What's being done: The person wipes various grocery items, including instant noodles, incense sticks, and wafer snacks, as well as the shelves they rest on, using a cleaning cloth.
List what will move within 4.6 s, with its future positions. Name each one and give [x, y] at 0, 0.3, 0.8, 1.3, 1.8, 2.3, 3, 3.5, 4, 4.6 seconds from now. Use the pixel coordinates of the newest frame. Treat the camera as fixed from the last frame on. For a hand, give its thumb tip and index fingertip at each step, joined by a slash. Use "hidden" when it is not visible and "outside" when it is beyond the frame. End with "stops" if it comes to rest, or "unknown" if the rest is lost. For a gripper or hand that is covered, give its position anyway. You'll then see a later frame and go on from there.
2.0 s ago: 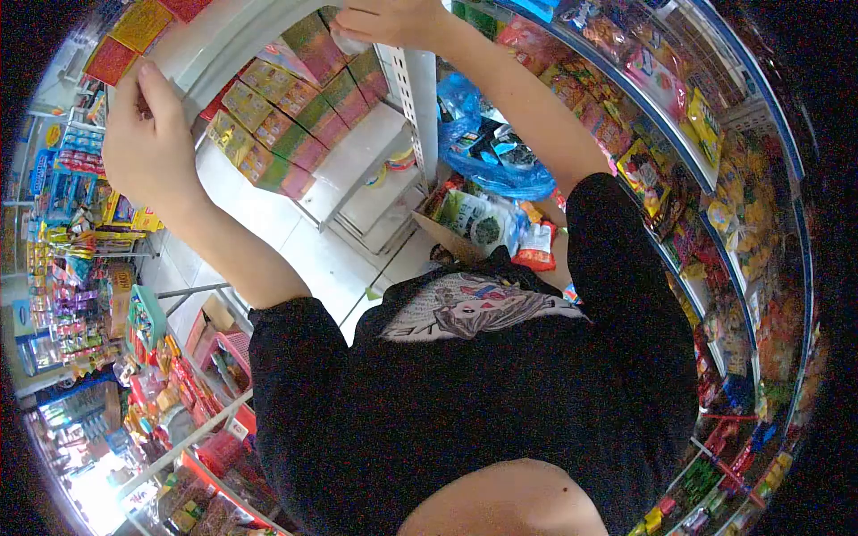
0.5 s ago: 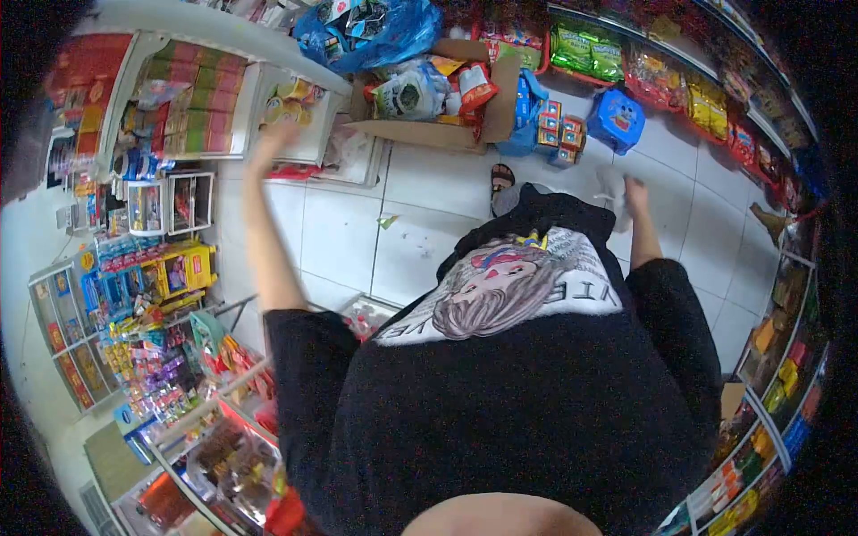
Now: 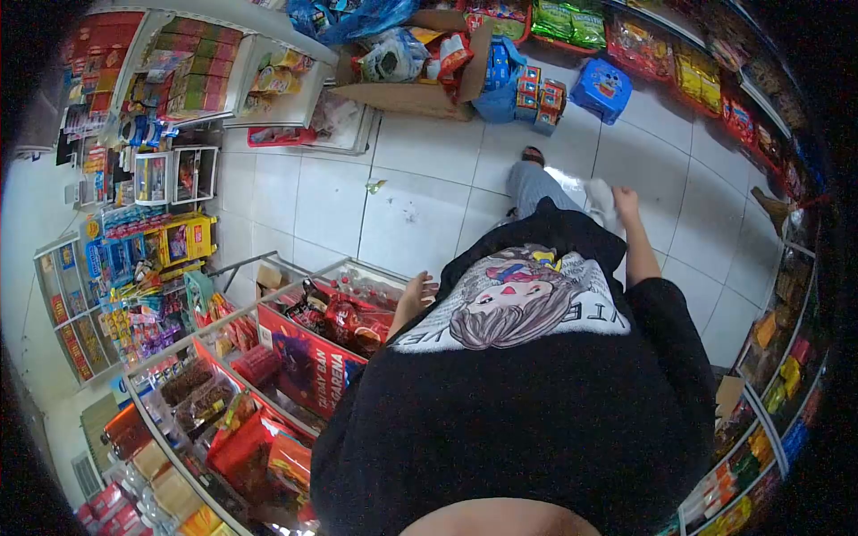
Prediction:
grey-white cleaning cloth: [599, 201] [644, 255] [716, 290] [719, 274] [742, 190] [693, 168] [583, 140] [406, 112] [337, 138] [304, 161]
left hand: [425, 271]/[432, 276] [482, 262]/[482, 260] [624, 220]/[616, 225] [609, 263]/[604, 254] [660, 95]/[651, 99] [647, 212]/[627, 211] [545, 255]/[545, 259] [346, 198]/[353, 202] [332, 142]/[338, 136] [301, 163]/[302, 158]
right hand: [612, 185]/[614, 196] [656, 247]/[652, 255] [727, 285]/[721, 288] [730, 267]/[726, 275] [746, 171]/[744, 178] [718, 164]/[719, 170] [561, 149]/[566, 153] [390, 133]/[399, 133] [288, 131]/[284, 128] [298, 122]/[294, 118]

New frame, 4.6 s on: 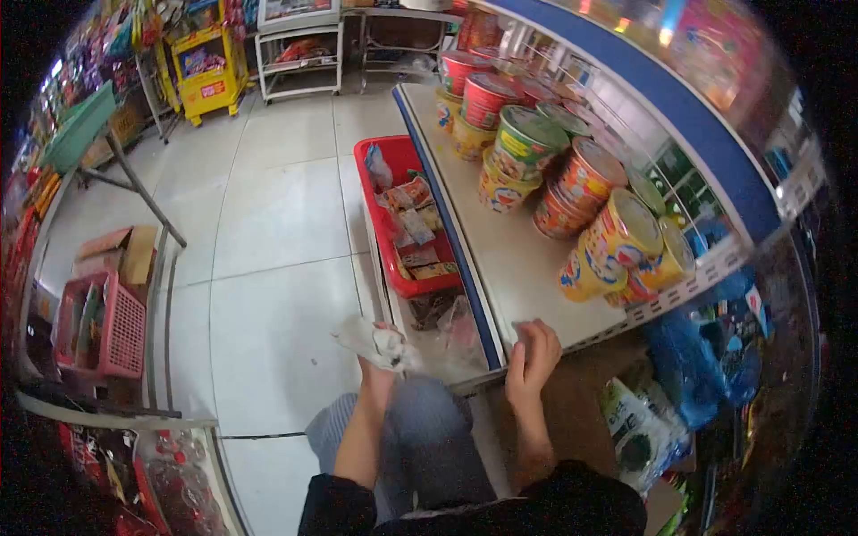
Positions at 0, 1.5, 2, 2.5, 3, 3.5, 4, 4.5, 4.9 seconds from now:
grey-white cleaning cloth: [374, 344] [360, 387] [345, 401] [343, 402] [343, 402] [340, 407] [346, 394] [356, 386] [352, 384]
yellow Doraemon noodle cup: [666, 257] [679, 258] [663, 248] [663, 252] [574, 374] [533, 234] [563, 244] stops
left hand: [365, 334]/[381, 335] [355, 374]/[365, 375] [335, 391]/[347, 388] [332, 391]/[347, 390] [329, 392]/[343, 390] [326, 397]/[340, 394] [340, 380]/[349, 391] [352, 371]/[361, 380] [343, 366]/[355, 378]
right hand: [516, 346]/[524, 327] [661, 279]/[680, 275] [649, 269]/[671, 203] [655, 279]/[672, 208] [584, 385]/[580, 303] [520, 246]/[516, 192] [596, 227]/[627, 167] [608, 237]/[625, 191] [607, 234]/[628, 190]

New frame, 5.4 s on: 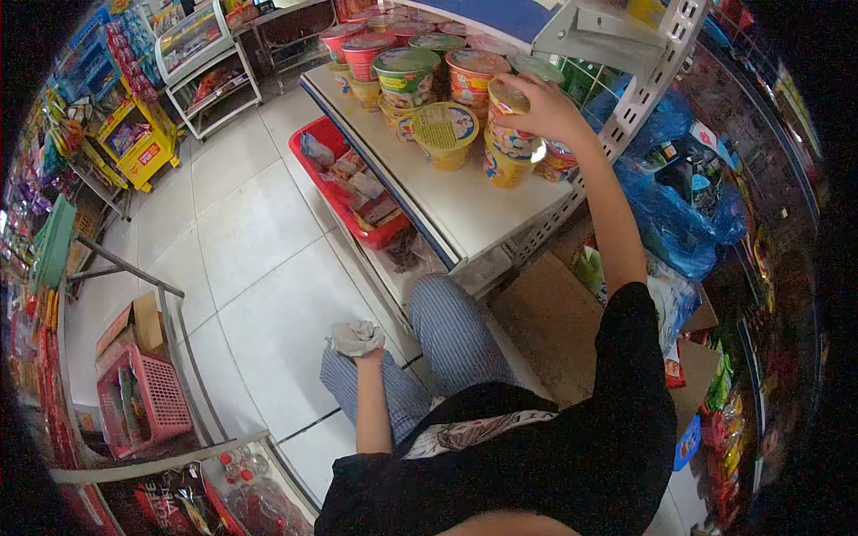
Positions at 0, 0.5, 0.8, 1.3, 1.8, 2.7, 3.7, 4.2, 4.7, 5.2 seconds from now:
yellow Doraemon noodle cup: [512, 115] [465, 101] [469, 109] [480, 108] [480, 108] [480, 108] [480, 108] [465, 101] [477, 104] [479, 109]
noodle cup with pink-red lid: [558, 161] [558, 161] [558, 161] [558, 161] [556, 152] [552, 143] [555, 153] stops
right hand: [498, 123]/[503, 77] [448, 117]/[455, 69] [458, 123]/[458, 77] [493, 115]/[511, 82] [560, 167]/[566, 145] [554, 172]/[565, 132] [553, 164]/[547, 126] [449, 111]/[477, 92] [460, 124]/[490, 106] [462, 121]/[500, 85]

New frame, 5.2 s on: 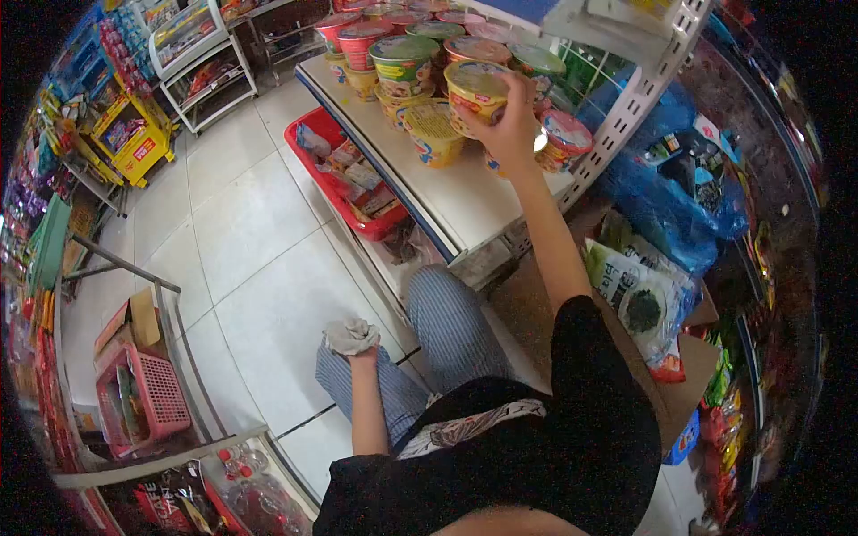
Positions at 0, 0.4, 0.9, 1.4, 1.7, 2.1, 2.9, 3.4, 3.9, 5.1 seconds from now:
grey-white cleaning cloth: [350, 336] [366, 329] [481, 245] [530, 202] [461, 235] [504, 219] [482, 194] [500, 208] [477, 200] [427, 191]
left hand: [338, 324]/[350, 329] [348, 327]/[362, 316] [444, 312]/[430, 284] [460, 257]/[448, 242] [464, 260]/[451, 237] stops
right hand: [461, 109]/[501, 73] [408, 354]/[397, 332] [478, 255]/[486, 237] [524, 200]/[531, 189] [468, 239]/[475, 222] [493, 206]/[496, 189] [471, 202]/[480, 181] [493, 209]/[507, 197] [476, 208]/[475, 187] [435, 198]/[426, 179]

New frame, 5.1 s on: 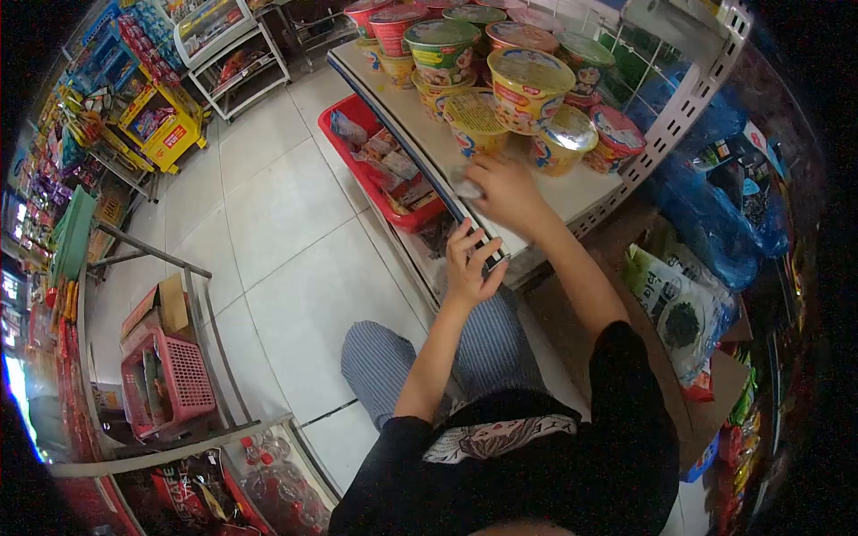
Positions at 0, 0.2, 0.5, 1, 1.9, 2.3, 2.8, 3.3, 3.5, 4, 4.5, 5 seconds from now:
grey-white cleaning cloth: [469, 189] [458, 178] [525, 214] [511, 229] [564, 211] [553, 226] [539, 235] [520, 240] [525, 236] stops
left hand: [503, 261]/[498, 242] [503, 262]/[497, 243] [504, 262]/[497, 243] [504, 261]/[497, 242] [504, 261]/[497, 242] [505, 261]/[497, 243] [503, 262]/[496, 243] [501, 265]/[496, 245] [501, 266]/[496, 247] [500, 267]/[496, 248] [501, 265]/[494, 246] [484, 254]/[478, 236]
right hand: [477, 196]/[469, 176] [470, 186]/[464, 166] [530, 223]/[530, 201] [518, 233]/[519, 215] [573, 222]/[568, 202] [560, 239]/[558, 220] [539, 243]/[543, 224] [523, 247]/[522, 228] [522, 240]/[524, 220] [517, 232]/[523, 222] stops

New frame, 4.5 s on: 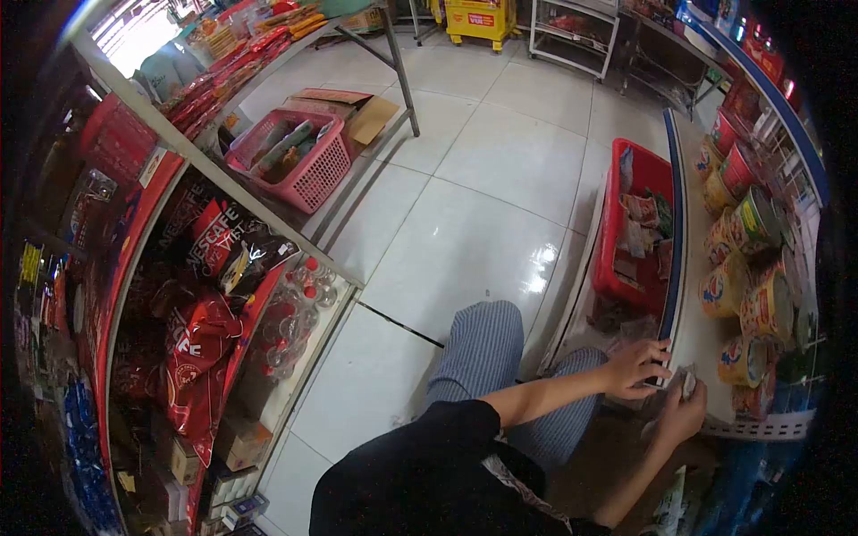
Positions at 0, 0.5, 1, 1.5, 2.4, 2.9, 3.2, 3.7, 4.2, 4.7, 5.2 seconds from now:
left hand: [651, 389]/[665, 375] [659, 372]/[670, 359] unknown

